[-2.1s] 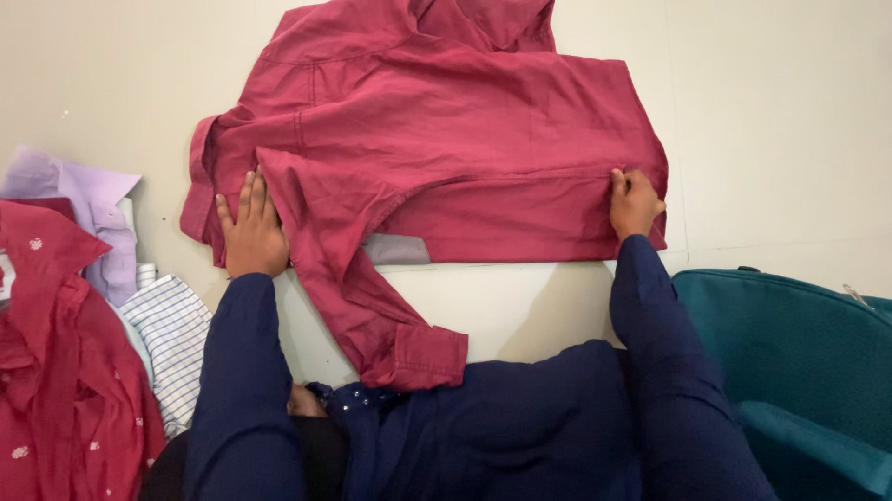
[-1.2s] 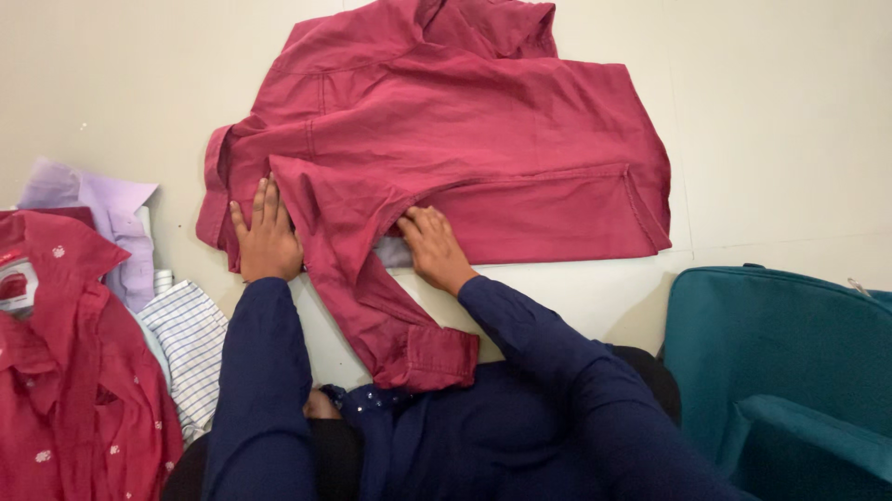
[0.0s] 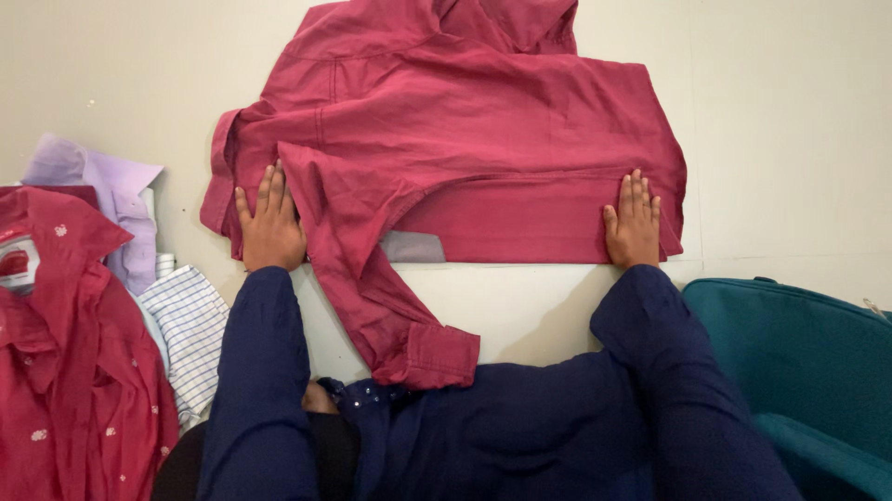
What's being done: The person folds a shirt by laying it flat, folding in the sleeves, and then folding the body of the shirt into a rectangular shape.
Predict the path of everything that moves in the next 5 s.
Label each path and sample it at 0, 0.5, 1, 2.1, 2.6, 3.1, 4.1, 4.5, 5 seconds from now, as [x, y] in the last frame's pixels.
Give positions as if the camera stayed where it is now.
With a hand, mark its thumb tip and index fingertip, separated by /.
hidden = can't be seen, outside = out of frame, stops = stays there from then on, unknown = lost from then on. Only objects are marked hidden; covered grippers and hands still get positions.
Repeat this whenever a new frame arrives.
left hand: [299, 216]/[287, 176] [299, 217]/[288, 181] [305, 214]/[292, 175] [316, 205]/[295, 167] [319, 205]/[298, 168] [320, 206]/[299, 169] [318, 207]/[298, 170] [320, 209]/[301, 171] [320, 210]/[307, 171]
right hand: [608, 205]/[630, 176] [538, 220]/[545, 198] [452, 265]/[444, 249] [325, 237]/[333, 196] [462, 218]/[478, 183] [598, 209]/[619, 184] [550, 201]/[572, 168] [622, 206]/[642, 177] [629, 208]/[647, 179]

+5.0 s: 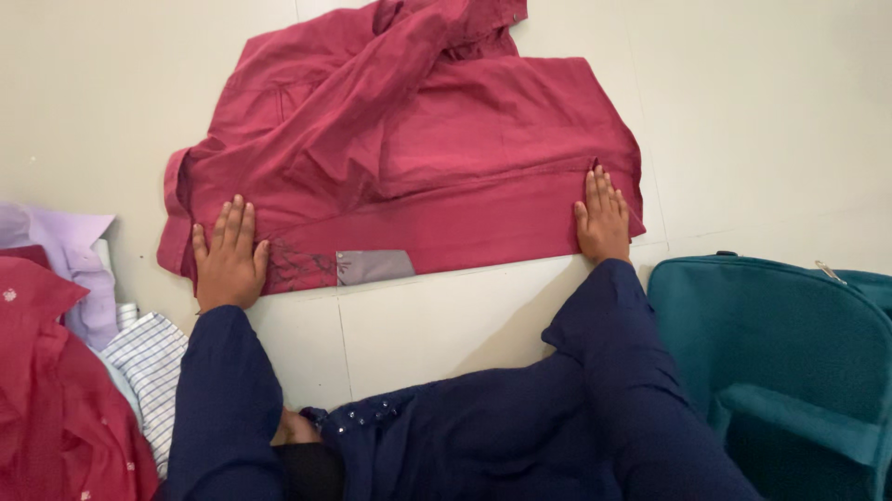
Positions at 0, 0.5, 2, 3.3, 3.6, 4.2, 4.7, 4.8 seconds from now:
left hand: [265, 240]/[247, 203] [400, 232]/[390, 198] [279, 260]/[235, 232] [278, 252]/[232, 221] stops
right hand: [578, 201]/[592, 170] [423, 221]/[423, 185] [514, 193]/[540, 165] [535, 195]/[551, 167] [566, 194]/[583, 168] [529, 114]/[539, 93] [422, 49]/[430, 31] [409, 45]/[415, 21]

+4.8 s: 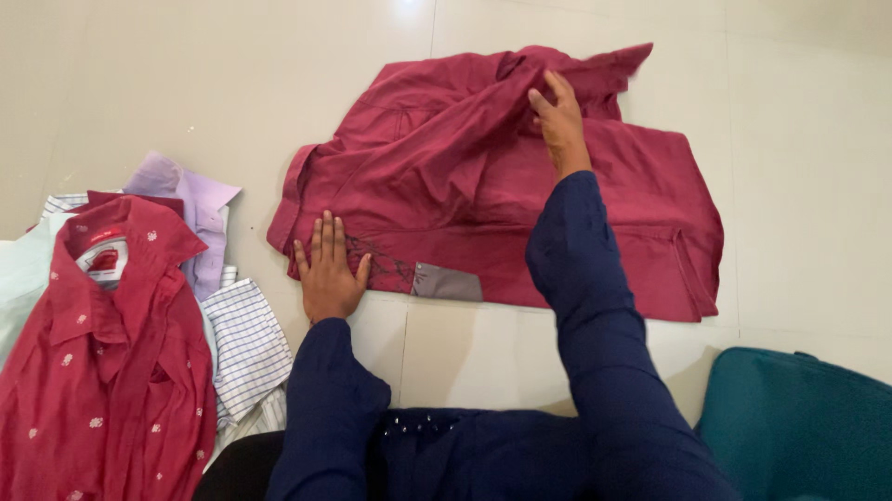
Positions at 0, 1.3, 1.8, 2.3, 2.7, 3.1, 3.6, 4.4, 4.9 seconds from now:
plain crimson long-sleeved shirt: [491, 191] [491, 195] [494, 197] [506, 208] [511, 208] stops
left hand: [368, 255]/[335, 219] [371, 252]/[338, 217] [372, 254]/[339, 222] [497, 366]/[500, 356] [508, 381]/[505, 351] [500, 354]/[498, 348] [496, 318]/[495, 305] [508, 321]/[503, 308] [506, 322]/[503, 308]
right hand: [532, 94]/[541, 73] [443, 279]/[441, 271] [544, 343]/[541, 332] [512, 376]/[521, 357] [513, 372]/[522, 347] [517, 362]/[524, 351] [528, 335]/[530, 322] [518, 330]/[521, 323] [523, 328]/[528, 319]

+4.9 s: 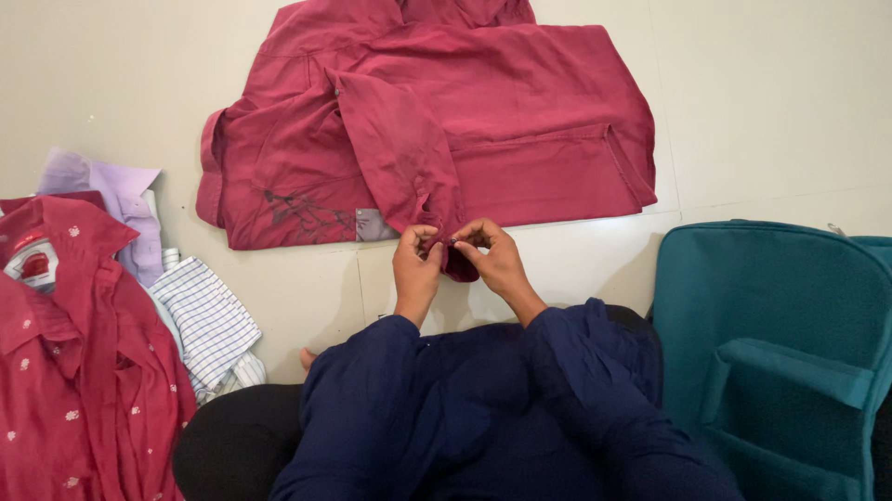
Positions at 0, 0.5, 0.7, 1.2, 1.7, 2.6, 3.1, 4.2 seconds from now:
left hand: [441, 243]/[436, 230] [444, 245]/[440, 233] [439, 237]/[442, 231] [446, 244]/[439, 232] [447, 246]/[443, 237] [450, 245]/[444, 247] [448, 241]/[441, 242] [421, 220]/[420, 247]
right hand: [457, 245]/[460, 236] [458, 244]/[455, 236] [459, 242]/[457, 236] [455, 244]/[455, 238] [451, 244]/[450, 242] [457, 239]/[453, 240] [458, 235]/[452, 235] [493, 221]/[489, 213]

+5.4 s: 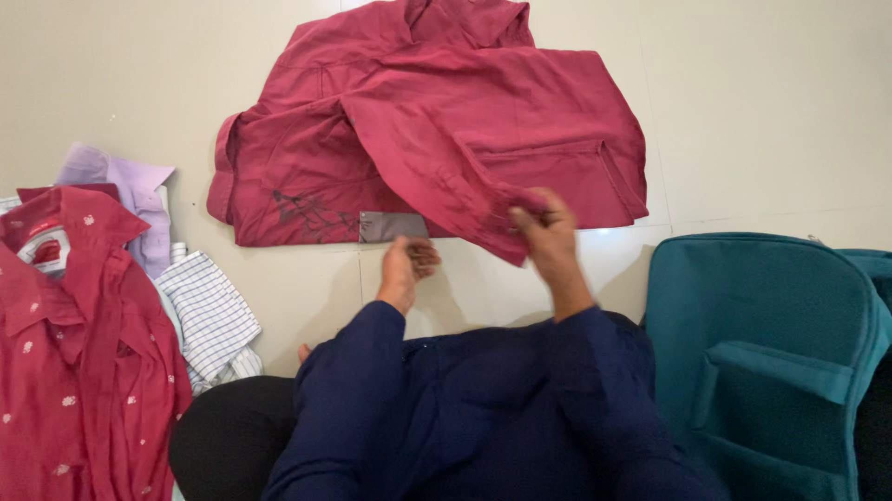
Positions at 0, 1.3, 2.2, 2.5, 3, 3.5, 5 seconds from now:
plain crimson long-sleeved shirt: [426, 136] [429, 126] [433, 142] [445, 126] [423, 140] [433, 135] [430, 132]
left hand: [405, 236]/[428, 245] [313, 210]/[361, 206] [326, 194]/[327, 200] [262, 180]/[268, 183] [305, 203]/[307, 207] [305, 214]/[297, 217] [374, 205]/[373, 180]
right hand: [517, 212]/[524, 195] [649, 64]/[643, 45] [617, 133]/[619, 136] [712, 26]/[715, 15] [610, 196]/[627, 188] [629, 203]/[651, 191] [500, 179]/[492, 160]

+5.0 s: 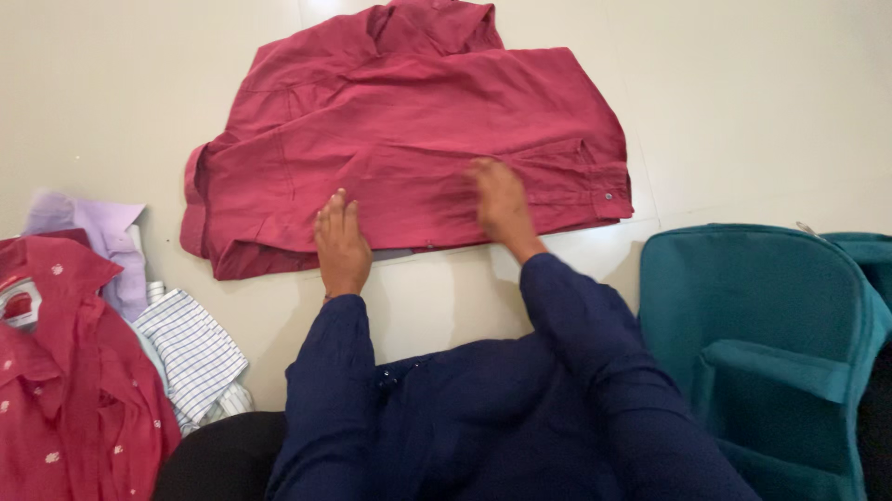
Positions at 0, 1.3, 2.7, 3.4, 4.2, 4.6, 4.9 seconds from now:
plain crimson long-sleeved shirt: [406, 147] [394, 142] [396, 144] [397, 142] [394, 146] [396, 153] [402, 176]
left hand: [356, 225]/[353, 201] [316, 225]/[264, 207] [318, 226]/[265, 209] [320, 228]/[266, 210] [319, 229]/[266, 212] [322, 238]/[268, 220] [326, 264]/[271, 244]
right hand: [481, 189]/[471, 170] [341, 235]/[326, 201] [454, 191]/[468, 151] [542, 172]/[565, 139] [575, 195]/[583, 161] [568, 222]/[573, 188] [577, 247]/[584, 211]

